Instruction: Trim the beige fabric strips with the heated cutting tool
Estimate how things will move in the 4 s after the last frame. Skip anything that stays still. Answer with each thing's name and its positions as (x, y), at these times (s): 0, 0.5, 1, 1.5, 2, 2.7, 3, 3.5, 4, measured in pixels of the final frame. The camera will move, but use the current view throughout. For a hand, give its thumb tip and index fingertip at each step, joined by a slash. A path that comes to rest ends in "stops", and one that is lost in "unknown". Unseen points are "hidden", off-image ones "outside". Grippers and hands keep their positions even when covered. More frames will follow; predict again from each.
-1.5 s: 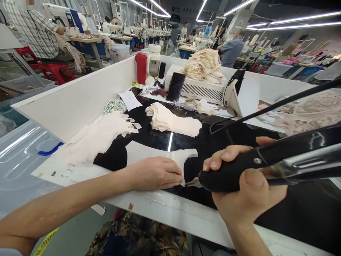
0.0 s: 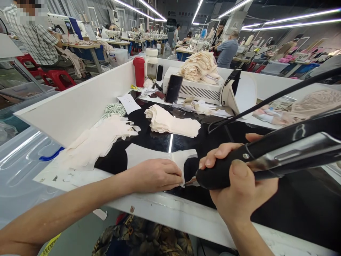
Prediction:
black heated cutting tool: (274, 154) (309, 154) (296, 141) (296, 139) (295, 139) (292, 139) (295, 138) (300, 137) (296, 137)
single pale beige fabric piece: (153, 156) (150, 157) (146, 159) stops
left hand: (180, 184)/(182, 185) (178, 191)/(179, 191) (195, 187)/(195, 182) (190, 183)/(193, 173) (193, 178)/(194, 174) (197, 170)/(186, 175) (195, 170)/(188, 174) (194, 170)/(187, 175) (195, 171)/(185, 175)
right hand: (228, 154)/(250, 137) (257, 155)/(276, 135) (256, 139)/(270, 136) (251, 141)/(264, 140) (247, 141)/(264, 139) (248, 141)/(260, 140) (249, 142)/(260, 142) (256, 139)/(265, 139) (254, 139)/(263, 139)

